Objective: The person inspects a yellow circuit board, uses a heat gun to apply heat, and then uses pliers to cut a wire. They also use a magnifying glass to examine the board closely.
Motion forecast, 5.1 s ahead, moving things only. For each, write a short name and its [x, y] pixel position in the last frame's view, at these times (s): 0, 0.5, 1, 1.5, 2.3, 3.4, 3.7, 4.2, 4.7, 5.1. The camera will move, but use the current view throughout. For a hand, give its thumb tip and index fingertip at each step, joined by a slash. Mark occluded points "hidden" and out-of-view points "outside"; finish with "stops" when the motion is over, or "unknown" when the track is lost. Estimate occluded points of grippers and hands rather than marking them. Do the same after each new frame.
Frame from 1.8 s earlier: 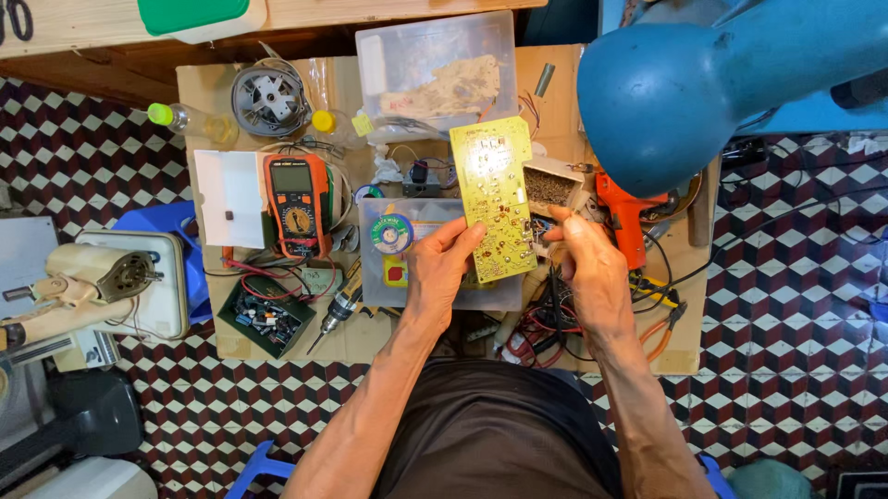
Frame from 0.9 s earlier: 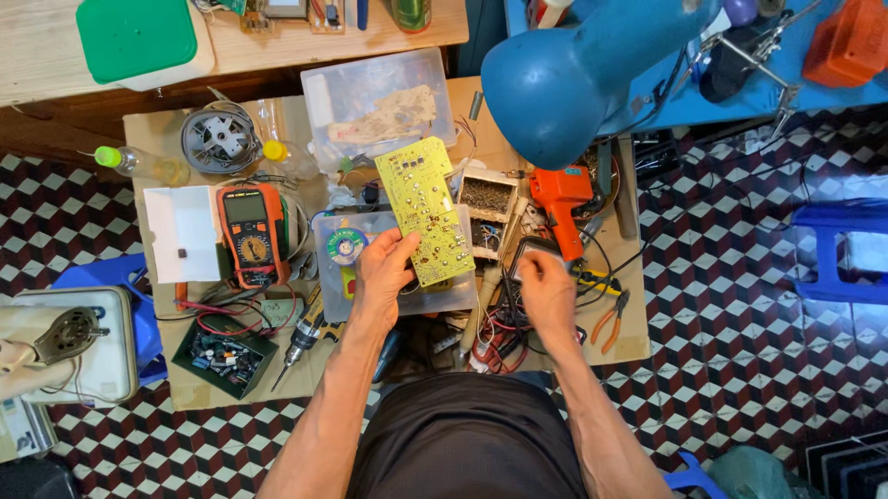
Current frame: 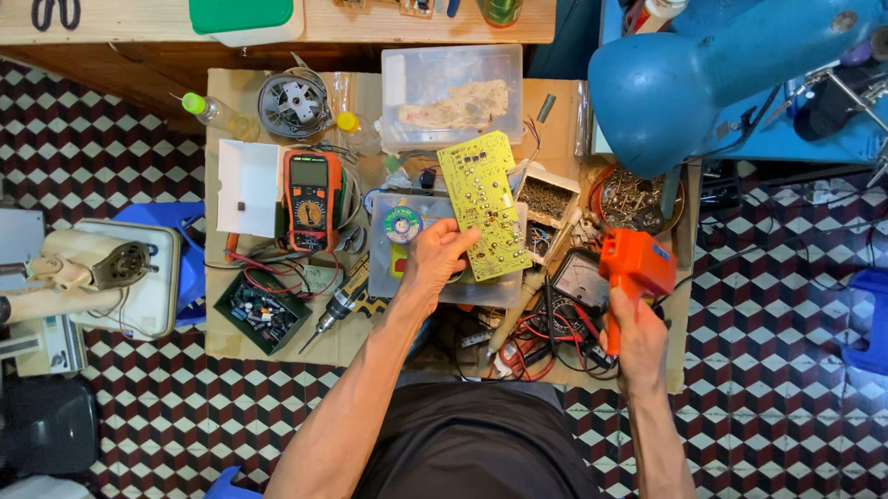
orange soldering gun: [634, 269] [571, 316] [539, 313] [556, 305] [554, 303] [561, 296] [569, 301] [617, 324] stops
left hand: [474, 232]/[473, 228] [481, 241]/[483, 237] [485, 242]/[489, 235] stops
right hand: [618, 293]/[605, 304] [533, 325]/[542, 306] [505, 324]/[510, 313] [516, 313]/[509, 319] [513, 314]/[515, 306] [524, 307]/[524, 303] [531, 314]/[528, 307] [576, 327]/[574, 314] stops

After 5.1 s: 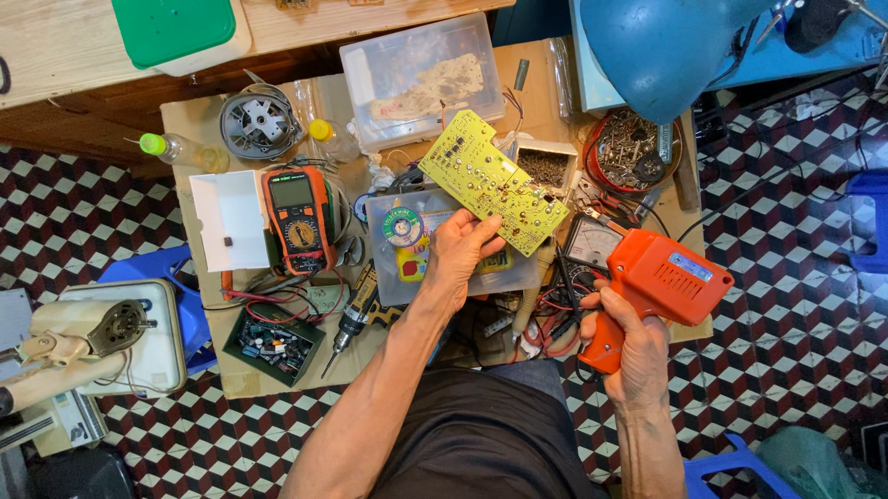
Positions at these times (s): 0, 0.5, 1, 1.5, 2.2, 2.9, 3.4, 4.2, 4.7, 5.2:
yellow circuit board: [493, 183] [488, 184] [475, 187] [476, 189] [478, 189] [467, 199] [472, 193] [477, 187] [469, 192] [468, 190]
orange soldering gun: [656, 281] [660, 268] [607, 197] [613, 200] [626, 211] [662, 175] [667, 131] stops
left hand: [495, 218]/[496, 210] [491, 218]/[492, 211] [475, 223]/[477, 214] [478, 222]/[480, 215] [481, 222]/[478, 212] [480, 232]/[476, 223] [486, 222]/[483, 212] [487, 220]/[486, 212] [480, 227]/[478, 218] [479, 222]/[477, 213]
right hand: [610, 295]/[602, 281] [599, 284]/[596, 276] [558, 226]/[567, 235] [562, 233]/[567, 245] [564, 237]/[568, 246] [613, 187]/[604, 209] [645, 188]/[642, 185] [593, 151]/[581, 159] [607, 107]/[606, 111] [570, 188]/[564, 174]

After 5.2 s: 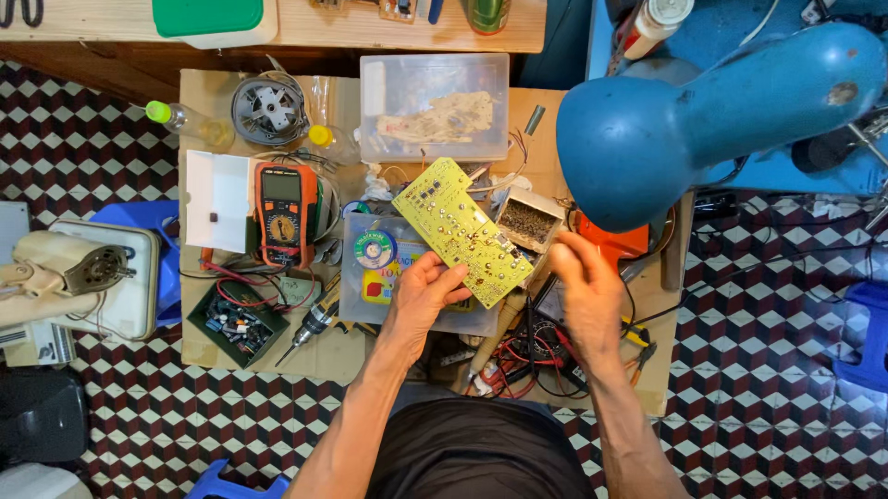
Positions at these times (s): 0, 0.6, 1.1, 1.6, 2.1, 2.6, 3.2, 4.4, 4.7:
yellow circuit board: [461, 231] [514, 196] [526, 180] [528, 179] [526, 174] [521, 177] [522, 178] [533, 180] [536, 180]
left hand: [462, 267]/[465, 255] [508, 237]/[512, 228] [523, 222]/[528, 214] [522, 221]/[529, 213] [519, 221]/[527, 217] [516, 220]/[518, 219] [514, 219]/[519, 220] [526, 220]/[522, 211] [528, 220]/[526, 209]
right hand: [561, 256]/[561, 238] [571, 227]/[556, 204] [581, 218]/[565, 196] [582, 216]/[567, 192] [588, 220]/[579, 195] [581, 224]/[573, 194] [581, 226]/[573, 196] [583, 223]/[568, 195] [583, 222]/[565, 191]

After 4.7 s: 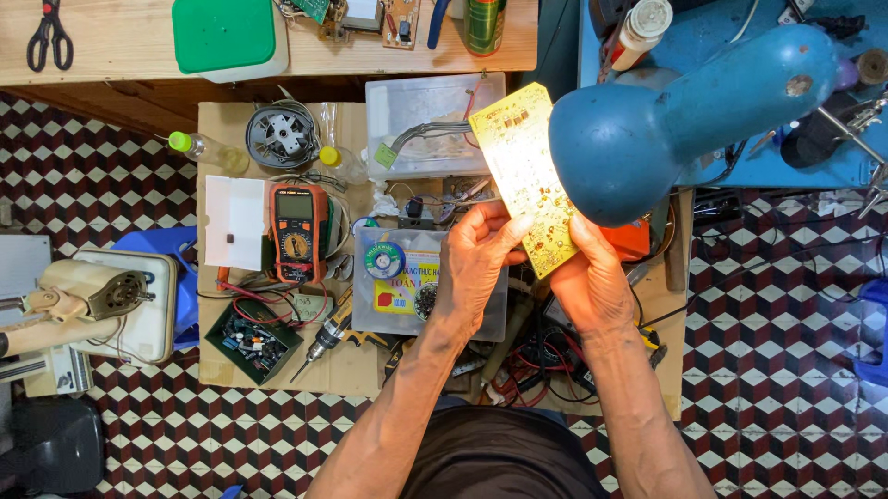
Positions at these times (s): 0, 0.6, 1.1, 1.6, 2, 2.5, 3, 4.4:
yellow circuit board: [530, 179] [517, 178] [511, 182] [505, 185] stops
left hand: [524, 217]/[522, 207] [508, 214]/[514, 221] [502, 216]/[509, 223] [495, 219]/[505, 224] [497, 222]/[506, 223] [496, 222]/[505, 227] [496, 222]/[504, 220] [503, 222]/[506, 227]

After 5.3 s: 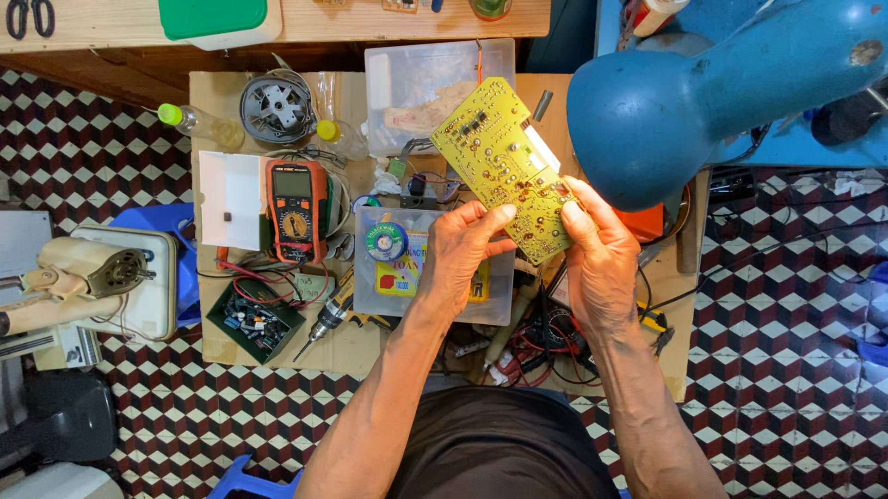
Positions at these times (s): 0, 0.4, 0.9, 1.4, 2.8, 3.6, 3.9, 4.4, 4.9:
yellow circuit board: [505, 169] [512, 165] [471, 200] [458, 197] [454, 194] [457, 206] [459, 205] [475, 200] [471, 193]
thin dark metal tool: hidden hidden hidden hidden hidden hidden hidden [548, 320] [505, 239]
left hand: [508, 207]/[514, 216] [506, 212]/[517, 206] [473, 241]/[481, 233] [469, 247]/[480, 242] [473, 245]/[481, 241] [458, 239]/[463, 241] [459, 241]/[464, 239] [473, 233]/[474, 227] [470, 228]/[475, 224]
right hand: [572, 212]/[568, 179] [576, 206]/[565, 176] [528, 229]/[544, 196] [486, 250]/[507, 214] [487, 241]/[496, 212] [501, 294]/[503, 288] [501, 292]/[507, 293] [546, 269]/[537, 265] [506, 251]/[500, 226]

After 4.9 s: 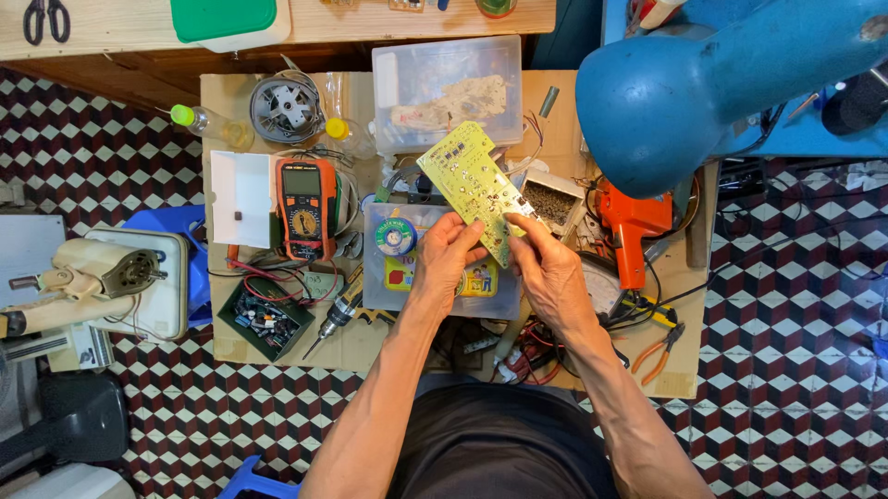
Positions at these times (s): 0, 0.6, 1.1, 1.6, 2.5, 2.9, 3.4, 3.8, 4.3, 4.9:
thin dark metal tool: [512, 233] [501, 229] [502, 231] [501, 231] [501, 236] [489, 245] [499, 232] [498, 233] [498, 234] hidden
right hand: [513, 245]/[506, 220] [512, 240]/[504, 221] [512, 245]/[504, 226] [514, 247]/[505, 228] [514, 254]/[500, 230] [498, 257]/[489, 235] [508, 241]/[500, 223] [507, 244]/[500, 225] [505, 244]/[499, 227] [495, 259]/[484, 236]

